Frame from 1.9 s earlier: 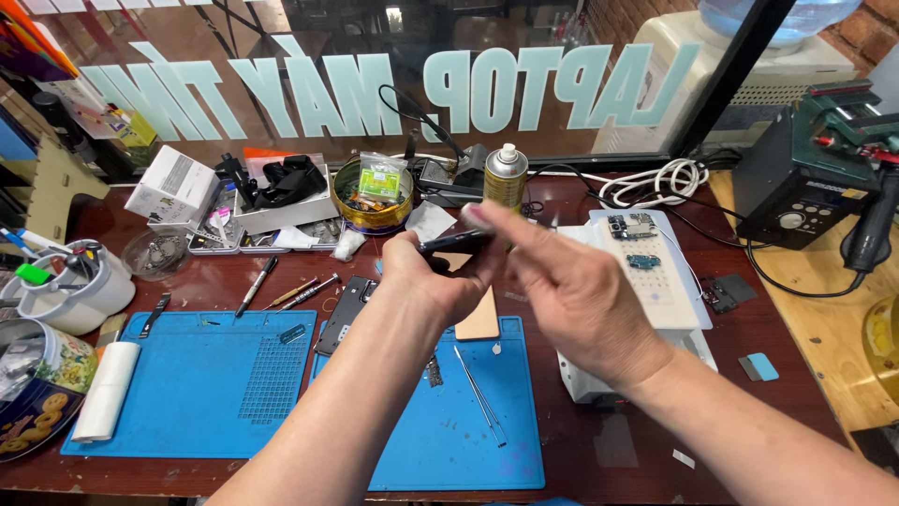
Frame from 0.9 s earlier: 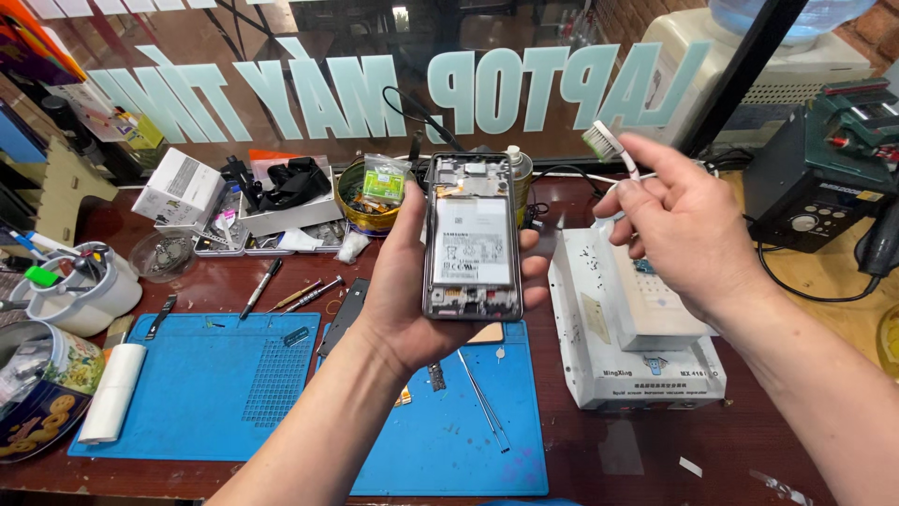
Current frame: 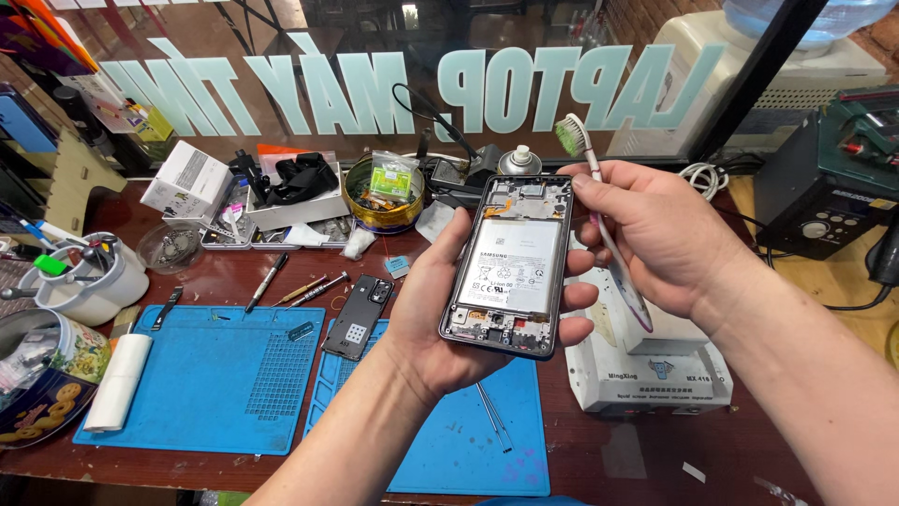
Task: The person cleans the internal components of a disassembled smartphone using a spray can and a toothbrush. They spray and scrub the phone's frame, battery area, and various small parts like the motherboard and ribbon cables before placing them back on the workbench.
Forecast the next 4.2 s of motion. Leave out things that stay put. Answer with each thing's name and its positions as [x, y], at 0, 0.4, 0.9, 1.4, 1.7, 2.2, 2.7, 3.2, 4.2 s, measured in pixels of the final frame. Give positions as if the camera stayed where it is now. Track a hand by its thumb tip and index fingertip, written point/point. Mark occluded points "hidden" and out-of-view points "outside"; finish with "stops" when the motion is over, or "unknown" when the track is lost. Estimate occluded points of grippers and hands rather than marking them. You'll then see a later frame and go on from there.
opened smartphone frame with battery: [508, 263] [542, 218] [547, 218] [514, 220] [479, 203] [464, 198] [458, 213] [458, 223] [471, 225]
pink and white toothbrush: [604, 225] [634, 218] [642, 214] [608, 214] [546, 142] [520, 146] [521, 156] [538, 158] [541, 167]
left hand: [461, 206]/[566, 215] [565, 258]/[502, 199] [561, 282]/[498, 190] [518, 273]/[466, 188] [484, 250]/[439, 182] [468, 243]/[436, 184] [447, 267]/[434, 186] [448, 277]/[440, 189] [455, 281]/[453, 183]
right hand: [583, 181]/[560, 180] [618, 161]/[594, 181] [612, 183]/[596, 190] [598, 154]/[565, 177] [554, 155]/[544, 126] [535, 156]/[523, 134] [533, 177]/[510, 150] [555, 194]/[526, 169] [557, 194]/[532, 169]

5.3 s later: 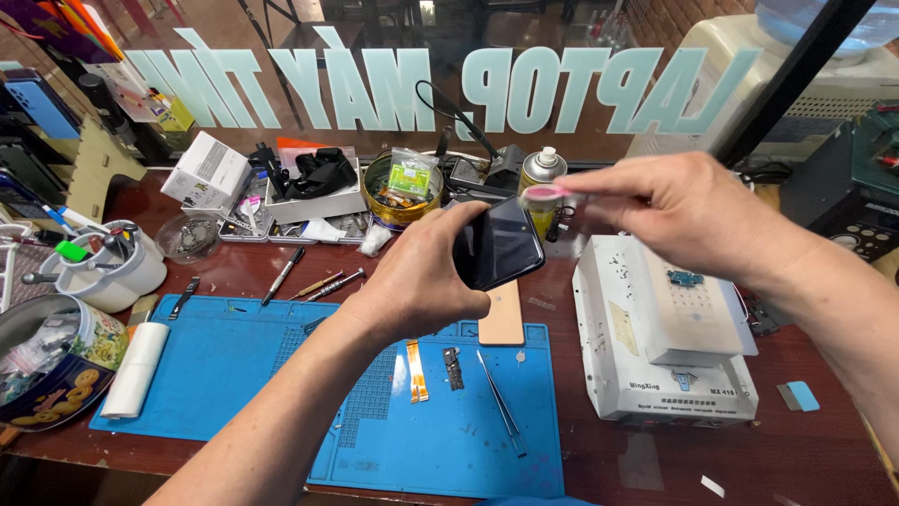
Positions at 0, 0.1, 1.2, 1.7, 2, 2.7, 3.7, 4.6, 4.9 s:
opened smartphone frame with battery: [497, 243] [501, 245] [483, 240] [502, 243] [479, 257] [457, 254] [501, 241] [499, 246] [495, 250]
pink and white toothbrush: [567, 195] [573, 188] [577, 168] [549, 221] [630, 152] [552, 157] [554, 156] [557, 104] [540, 164]
left hand: [478, 298]/[480, 202] [478, 298]/[479, 202] [466, 296]/[456, 205] [483, 303]/[478, 202] [496, 249]/[498, 200] [401, 210]/[488, 197] [451, 188]/[539, 183] [456, 189]/[533, 194] [454, 195]/[536, 201]
right hand: [582, 219]/[549, 190] [584, 220]/[555, 193] [577, 207]/[537, 167] [594, 231]/[565, 189] [637, 176]/[627, 142] [571, 177]/[556, 141] [583, 190]/[551, 149] [584, 131]/[543, 99] [603, 190]/[550, 157]

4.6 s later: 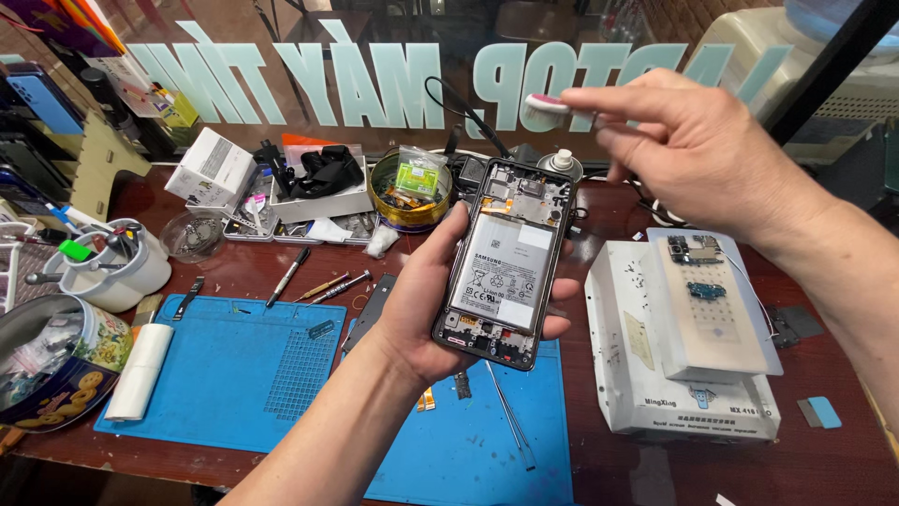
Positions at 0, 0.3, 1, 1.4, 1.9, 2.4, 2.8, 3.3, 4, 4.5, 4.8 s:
opened smartphone frame with battery: [504, 263] [501, 267] [512, 277] [494, 280] [420, 297] [447, 304] [586, 337] [694, 340] [668, 341] [663, 343] [656, 351]
pink and white toothbrush: [569, 111] [549, 173] [566, 182] [658, 165] [575, 352] [566, 395] [557, 406] stops
small blue circuit board: [707, 291] [707, 291] [707, 291] [707, 291] [707, 291] [707, 291] [707, 291] [728, 300] [751, 309] [740, 305] [740, 305]
left hand: [460, 201]/[542, 208] [458, 207]/[545, 216] [468, 209]/[562, 220] [453, 218]/[537, 228] [383, 251]/[448, 259] [442, 316]/[457, 294] [579, 340]/[586, 322] [677, 336]/[677, 318] [642, 342]/[649, 327] [640, 342]/[648, 328] [634, 352]/[643, 336]
right hand: [599, 143]/[556, 108] [617, 206]/[561, 171] [639, 203]/[595, 165] [660, 191]/[645, 143] [568, 339]/[571, 334] [555, 346]/[564, 332] [722, 321]/[716, 321] [750, 298]/[738, 284] [732, 321]/[727, 294] [733, 298]/[737, 267] [719, 278]/[714, 227]

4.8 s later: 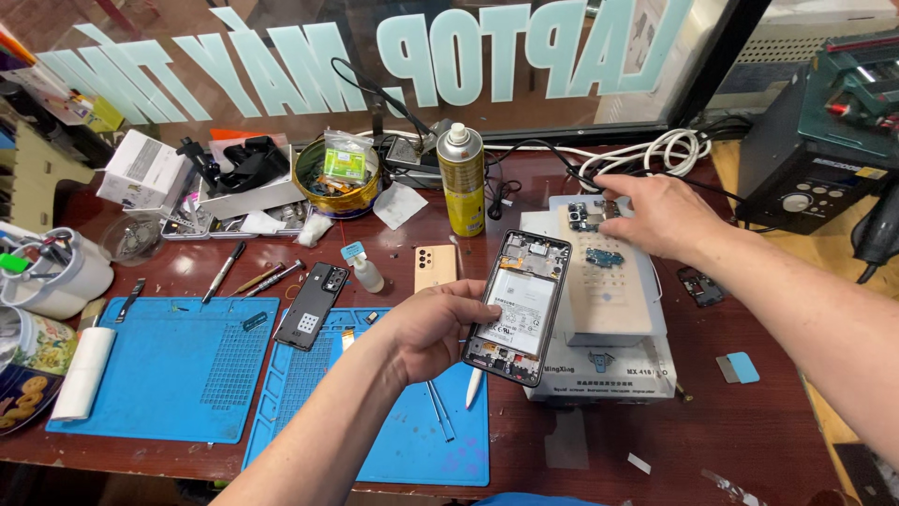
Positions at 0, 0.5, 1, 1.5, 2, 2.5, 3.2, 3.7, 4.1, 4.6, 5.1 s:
opened smartphone frame with battery: [517, 306] [573, 320] [564, 222] [570, 215] [585, 207] stops
phone motherboard with antenna wire: [590, 215] [625, 195] [717, 186] [701, 204] [673, 205] [612, 199] [594, 196] [519, 200] [412, 246] [225, 313] [194, 327]
left hand: [497, 308]/[512, 294] [549, 315]/[551, 299] [546, 220]/[555, 215] [555, 193]/[557, 192] [557, 176]/[544, 168] [617, 209]/[597, 221] [592, 213]/[582, 217] [532, 231]/[505, 225] [413, 267]/[409, 269] [230, 322]/[231, 323] [197, 337]/[203, 336]
right hand: [602, 231]/[599, 180] [632, 203]/[625, 171] [751, 194]/[727, 173] [736, 210]/[715, 191] [706, 211]/[692, 190] [654, 205]/[641, 210] [632, 204]/[619, 216] [551, 224]/[543, 226] [441, 263]/[437, 268] [325, 259]/[323, 259] [348, 241]/[346, 241]

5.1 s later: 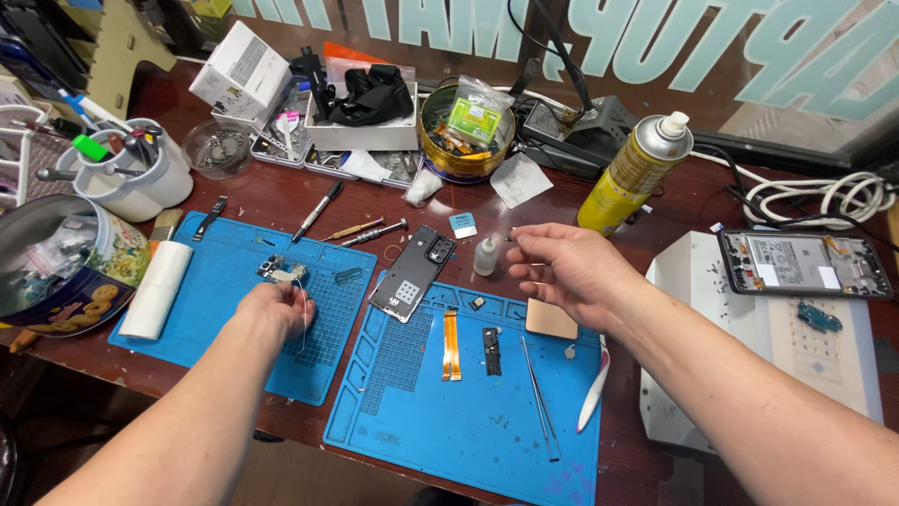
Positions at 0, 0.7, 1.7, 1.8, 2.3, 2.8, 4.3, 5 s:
opened smartphone frame with battery: [805, 263] [805, 263] [796, 267] [793, 273] [846, 302] [828, 324] [864, 351] [855, 353]
phone motherboard with antenna wire: [284, 273] [304, 269] stops
small blue circuit board: [819, 316] [819, 316] hidden hidden hidden hidden [892, 323] [870, 294]
left hand: [286, 285]/[293, 286] [370, 198]/[361, 201] [730, 233]/[724, 243] [733, 234]/[725, 245] [776, 326]/[784, 322] [820, 387]/[795, 376] [853, 320]/[805, 312] [854, 405]/[795, 335]
right hand: [524, 243]/[514, 239] [638, 211]/[626, 205] [865, 339]/[865, 329] outside/[887, 321] outside [870, 248]/[859, 245] outside outside

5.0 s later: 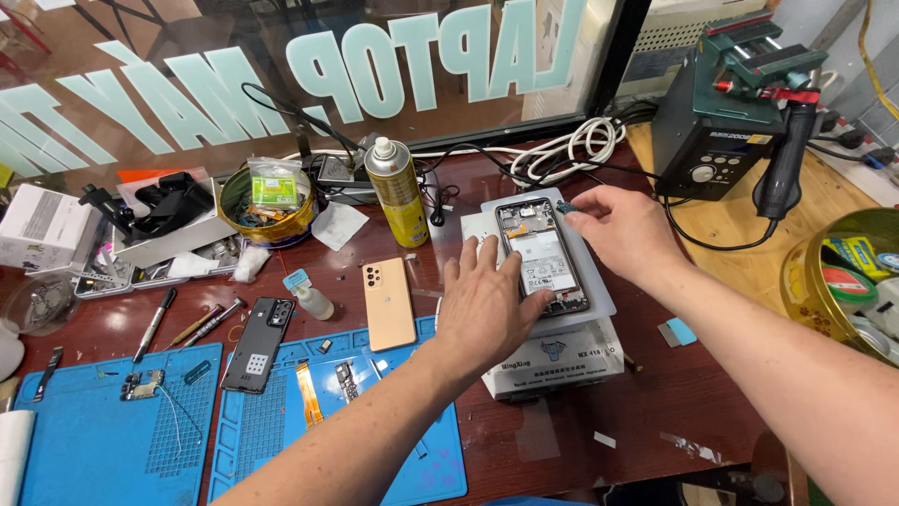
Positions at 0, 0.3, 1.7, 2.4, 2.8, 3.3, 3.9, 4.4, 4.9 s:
small blue circuit board: [567, 208] hidden [551, 224] [583, 179] [562, 223] [566, 227] [551, 234] [492, 260] [472, 260]
left hand: [550, 296]/[511, 262] [533, 270]/[491, 240] [538, 232]/[540, 228] [528, 268]/[510, 263] [518, 276]/[508, 266] [532, 277]/[502, 252] [535, 260]/[510, 244] [478, 259]/[480, 265] [458, 259]/[461, 264]
right hand: [573, 218]/[579, 207] [586, 227]/[584, 224] [570, 226]/[563, 209] [603, 182]/[604, 176] [580, 220]/[580, 216] [584, 225]/[584, 219] [577, 231]/[573, 228] [516, 261]/[564, 187] [511, 277]/[558, 207]

